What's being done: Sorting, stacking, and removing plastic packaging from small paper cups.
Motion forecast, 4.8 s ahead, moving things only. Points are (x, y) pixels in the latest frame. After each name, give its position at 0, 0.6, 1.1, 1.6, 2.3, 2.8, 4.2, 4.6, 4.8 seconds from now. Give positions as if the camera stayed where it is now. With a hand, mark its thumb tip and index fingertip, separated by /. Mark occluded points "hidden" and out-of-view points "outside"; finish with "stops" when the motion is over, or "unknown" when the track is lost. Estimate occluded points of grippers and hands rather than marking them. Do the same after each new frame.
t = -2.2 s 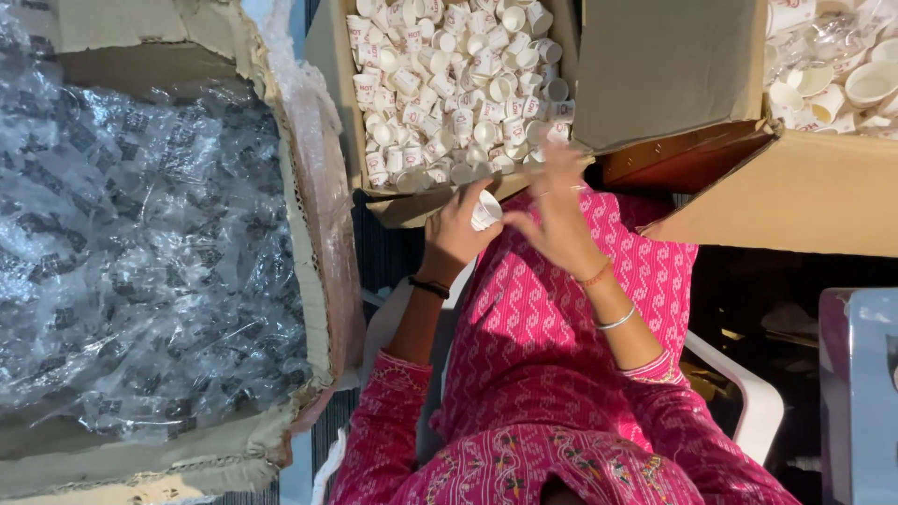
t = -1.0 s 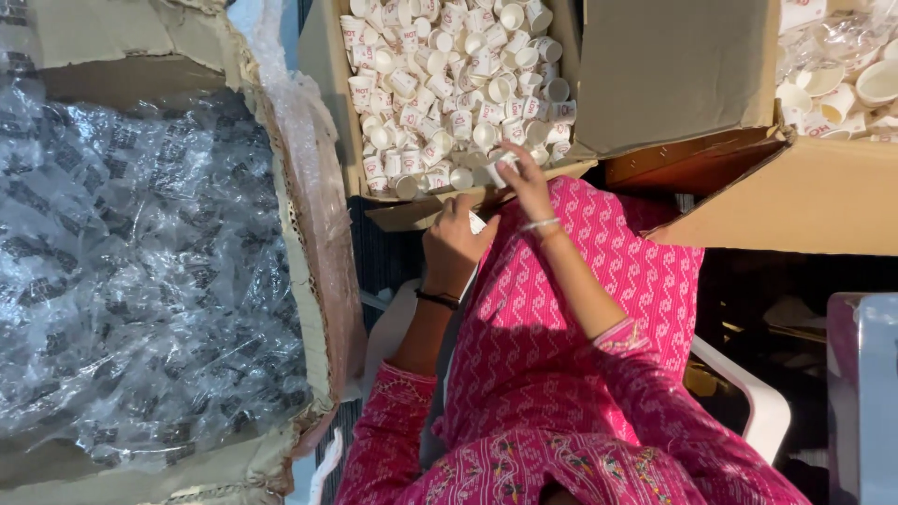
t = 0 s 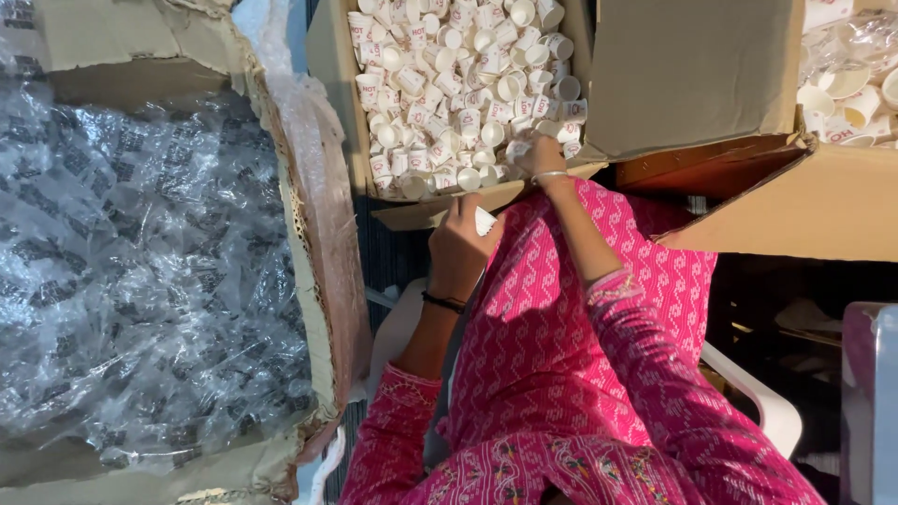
stack of white paper cups: (483, 222) (477, 212) (465, 213) (483, 212) (497, 221) (493, 220) stops
small white paper cup: (519, 150) (478, 199) hidden hidden hidden hidden hidden hidden hidden
small white paper cup: hidden hidden (485, 163) (517, 181) (529, 199) (522, 204) hidden hidden hidden
left hand: (503, 215)/(479, 199) (504, 213)/(465, 174) (492, 210)/(461, 193) (503, 213)/(472, 174) (512, 220)/(500, 186) (517, 220)/(488, 181) (509, 211)/(486, 186) (516, 215)/(495, 193) (512, 215)/(493, 192)
right hand: (513, 158)/(519, 138) (496, 208)/(483, 200) (488, 180)/(490, 159) (538, 162)/(534, 151) (537, 183)/(543, 178) (536, 188)/(543, 180) (506, 155)/(524, 110) (514, 137)/(531, 115) (509, 140)/(532, 117)

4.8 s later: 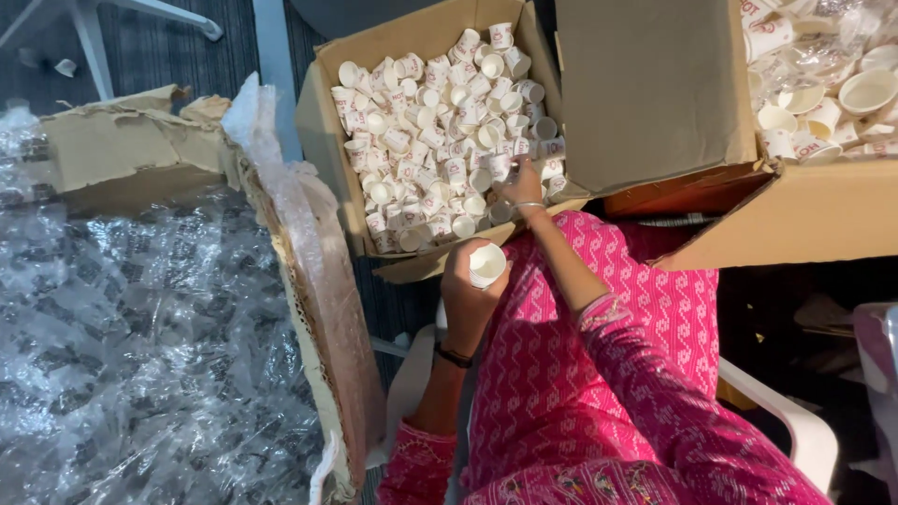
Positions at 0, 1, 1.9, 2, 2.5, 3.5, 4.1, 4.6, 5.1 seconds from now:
stack of white paper cups: (485, 267) (514, 279) (519, 293) (516, 283) (519, 284) (517, 279) (514, 282) (504, 282) (505, 285)
large cardboard box of cups and plastic wrap: (808, 115) (808, 115) (808, 115) (808, 115) (808, 115) hidden hidden (845, 94) (866, 83)
small white paper cup: (501, 168) (550, 274) (546, 287) (559, 276) (526, 277) hidden hidden hidden hidden
left hand: (508, 263)/(486, 243) (523, 288)/(515, 250) (534, 298)/(532, 259) (529, 292)/(521, 257) (532, 294)/(525, 252) (513, 292)/(518, 250) (517, 299)/(514, 253) (509, 292)/(510, 259) (505, 298)/(512, 261)
right hand: (498, 179)/(516, 156) (554, 296)/(553, 253) (546, 312)/(548, 268) (557, 301)/(563, 256) (539, 304)/(550, 254) unknown

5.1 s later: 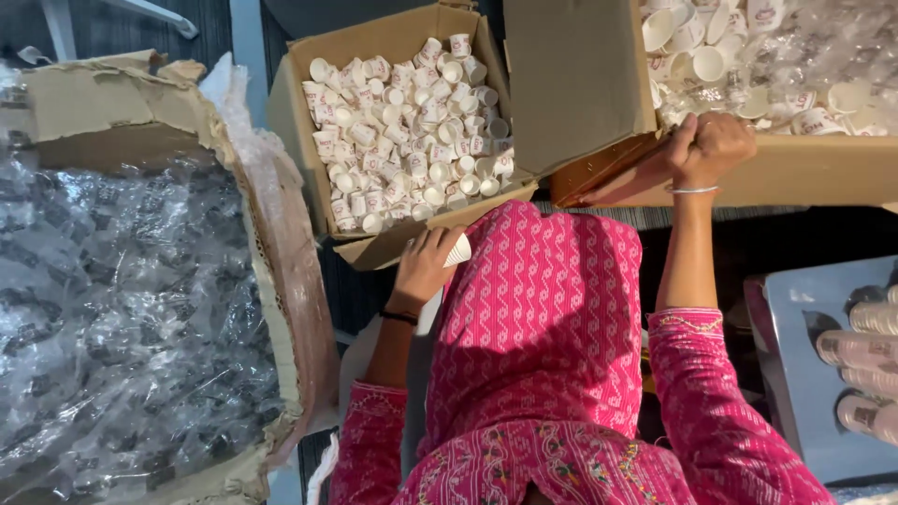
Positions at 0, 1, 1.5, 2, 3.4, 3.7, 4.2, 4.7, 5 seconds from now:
stack of white paper cups: (456, 251) (456, 243) (446, 238) (442, 242) (431, 230) stops
large cardboard box of cups and plastic wrap: (744, 77) (759, 81) (700, 97) stops
small white paper cup: hidden hidden hidden hidden hidden hidden (496, 166) (470, 158) (445, 204)
small white paper cup: hidden hidden hidden hidden hidden hidden hidden (486, 181) (481, 225)
left hand: (456, 264)/(462, 227) (461, 255)/(459, 218) (459, 246)/(443, 213) (457, 249)/(436, 211) (450, 231)/(425, 201) (444, 230)/(423, 203) (447, 223)/(427, 200) (448, 225)/(428, 200) (449, 226)/(421, 194)
right hand: (687, 116)/(694, 139) (808, 148)/(790, 166) (488, 190)/(487, 181) (503, 153)/(503, 143) (473, 208)/(450, 184) (487, 174)/(490, 157) (491, 183)/(490, 156) (471, 164)/(465, 152) (461, 206)/(447, 204)

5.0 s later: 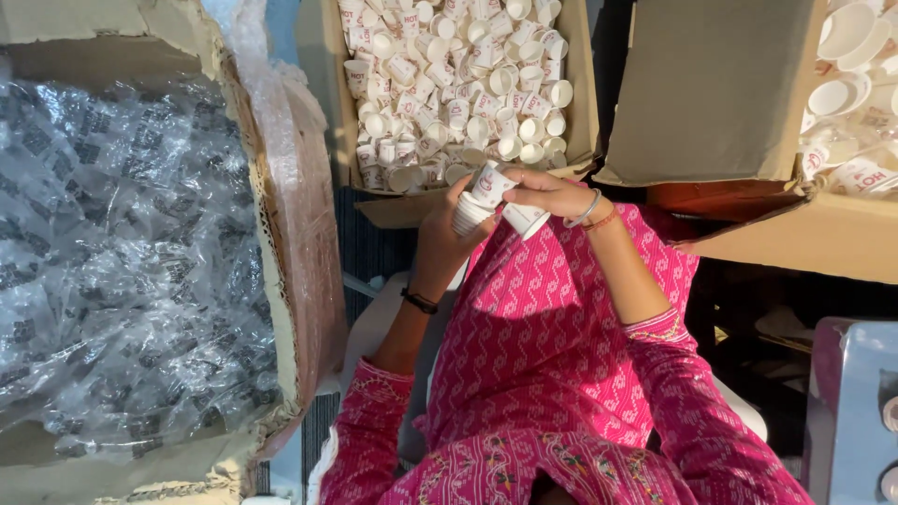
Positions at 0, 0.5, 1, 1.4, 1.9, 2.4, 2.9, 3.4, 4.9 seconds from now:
stack of white paper cups: (471, 215) (478, 216) (475, 217) (478, 220) (475, 216) (460, 209) (455, 203) (454, 220) (485, 254)
small white paper cup: (490, 185) (487, 207) hidden hidden hidden hidden hidden hidden hidden
small white paper cup: (526, 217) (541, 223) (498, 191) (499, 192) (488, 198) hidden hidden hidden hidden
small white paper cup: hidden hidden hidden hidden hidden hidden hidden (460, 58) (536, 205)
left hand: (494, 220)/(468, 175) (500, 227)/(482, 186) (500, 224)/(481, 185) (503, 229)/(487, 191) (501, 226)/(480, 180) (484, 215)/(461, 180) (476, 205)/(463, 178) (426, 181)/(462, 175) (501, 240)/(507, 203)
right hand: (509, 192)/(491, 185) (517, 200)/(495, 198) (509, 198)/(506, 163) (504, 206)/(513, 164) (505, 205)/(506, 202) (440, 112)/(441, 105) (424, 90)/(424, 79) (466, 60)/(464, 60) (554, 222)/(551, 211)

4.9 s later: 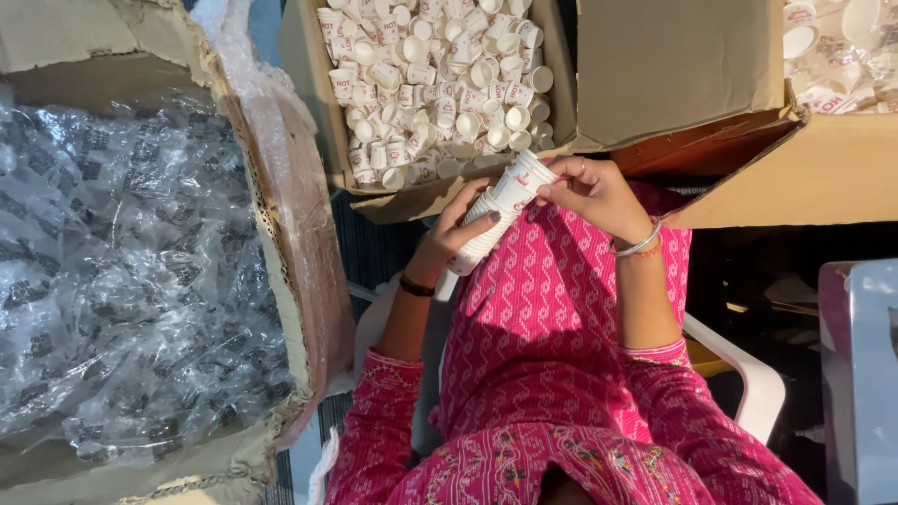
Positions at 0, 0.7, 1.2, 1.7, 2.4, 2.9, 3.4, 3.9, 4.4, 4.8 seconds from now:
stack of white paper cups: (480, 234) (484, 225) (482, 238) (483, 231) (485, 233) (479, 233) (474, 228) (452, 203) (446, 199) (444, 204)
small white paper cup: (523, 180) (537, 165) (515, 193) (552, 155) (538, 175) (517, 177) (485, 187) hidden hidden hidden
left hand: (493, 218)/(496, 183) (489, 213)/(494, 172) (486, 214)/(495, 187) (489, 216)/(497, 195) (490, 221)/(489, 190) (488, 216)/(495, 186) (481, 207)/(479, 167) (427, 165)/(440, 132) (414, 163)/(446, 160) (412, 168)/(444, 168)
right hand: (544, 194)/(539, 184) (567, 177)/(551, 170) (542, 204)/(535, 200) (567, 177)/(567, 165) (553, 185)/(559, 178) (545, 180)/(542, 177) (503, 200)/(485, 183) (496, 159)/(502, 118) (501, 171)/(506, 131) (504, 154)/(502, 129)

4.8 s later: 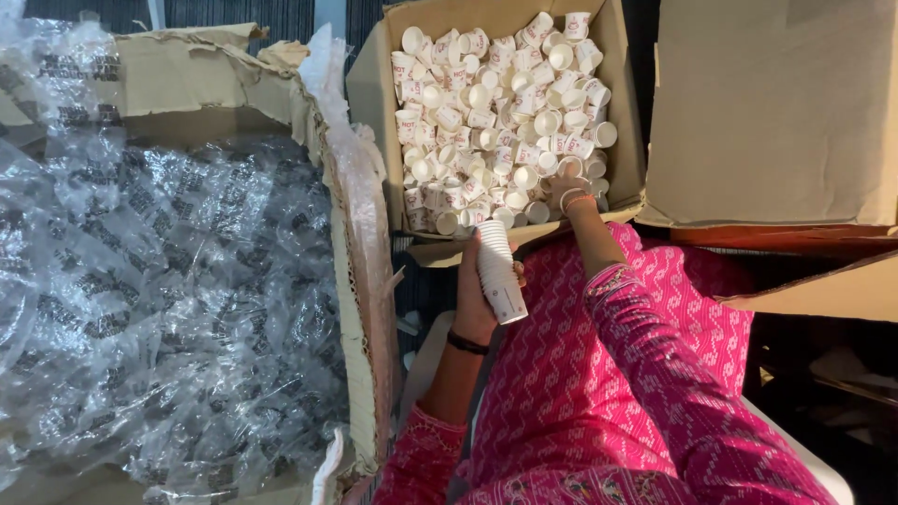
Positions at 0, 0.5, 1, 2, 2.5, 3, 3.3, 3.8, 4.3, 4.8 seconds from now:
stack of white paper cups: (500, 272) (498, 269) (524, 289) (526, 290) (534, 296) (537, 299) (534, 295) (539, 301) (543, 300) (551, 301)
small paper cup with red HOT print: hidden (564, 167) (566, 234) (588, 185) (583, 217) (578, 239) (600, 220) (573, 255) (565, 264) hidden
small paper cup with red HOT print: hidden (561, 186) (590, 251) (603, 218) (599, 250) (598, 272) (628, 253) (612, 276) (630, 244) (574, 264)
left hand: (473, 235)/(502, 236) (477, 230)/(503, 234) (543, 270)/(540, 230) (538, 268)/(536, 226) (551, 283)/(547, 233) (557, 288)/(559, 248) (548, 280)/(553, 237) (554, 291)/(561, 255) (554, 294)/(562, 239) (559, 299)/(570, 247)
right hand: (548, 207)/(548, 182) (571, 174)/(566, 162) (589, 235)/(575, 227) (596, 224)/(592, 182) (598, 230)/(580, 208) (598, 247)/(577, 229) (622, 235)/(613, 205) (613, 262)/(583, 238) (626, 244)/(612, 227) (574, 229)/(555, 200)

